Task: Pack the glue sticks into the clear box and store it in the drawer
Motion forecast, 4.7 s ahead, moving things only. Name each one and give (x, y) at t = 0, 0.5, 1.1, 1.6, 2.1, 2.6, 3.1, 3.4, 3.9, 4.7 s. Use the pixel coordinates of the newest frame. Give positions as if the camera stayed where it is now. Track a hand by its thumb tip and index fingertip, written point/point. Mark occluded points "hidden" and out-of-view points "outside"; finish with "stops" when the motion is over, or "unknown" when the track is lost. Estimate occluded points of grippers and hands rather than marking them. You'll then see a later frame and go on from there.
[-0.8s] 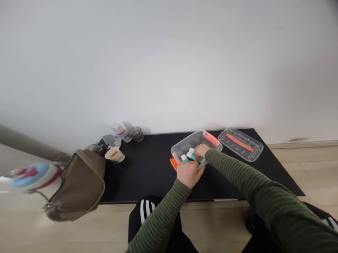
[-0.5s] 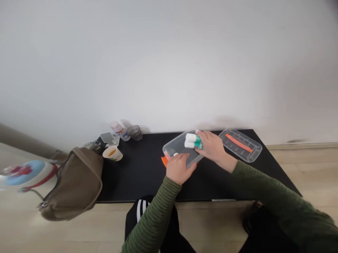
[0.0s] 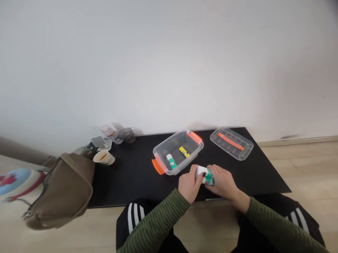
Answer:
green and white glue stick: (210, 173) (215, 174) (218, 155) (217, 150) stops
green and white glue stick: (209, 181) (214, 182) (216, 158) (214, 153) (216, 157) stops
green and white glue stick: (172, 163) (172, 163) (172, 163) (172, 163) (172, 163) (176, 156) (200, 167) (210, 182) (222, 176) (219, 159)
yellow glue stick: (184, 152) (184, 152) (184, 152) (184, 152) (189, 154) (194, 156) (200, 158) (208, 174) (220, 170) (219, 149)
white glue stick cap: (201, 170) (205, 172) (206, 168) (212, 162) stops
white glue stick cap: (201, 178) (205, 180) (205, 165) (206, 156) stops
white glue stick cap: (169, 157) (169, 157) (169, 157) (169, 157) (169, 157) (174, 152) (194, 166) (196, 168) (200, 171) (201, 162)
yellow glue stick cap: (182, 149) (182, 149) (182, 149) (182, 149) (186, 151) (190, 153) (196, 156) (202, 170) (196, 164) (203, 163)
left hand: (201, 173)/(199, 170) (204, 176)/(203, 172) (206, 172)/(204, 163) (205, 170)/(207, 161) (205, 180)/(206, 180) (201, 175)/(202, 174) (191, 161)/(199, 164) (205, 172)/(206, 171) (197, 165)/(198, 169) (200, 167)/(201, 158)
right hand: (207, 180)/(206, 171) (210, 180)/(211, 172) (217, 163)/(221, 158) (215, 152)/(214, 146) (169, 164)/(176, 156) (177, 160)/(180, 147) (200, 164)/(199, 156) (207, 180)/(205, 173) (223, 180)/(221, 170) (214, 155)/(219, 147)

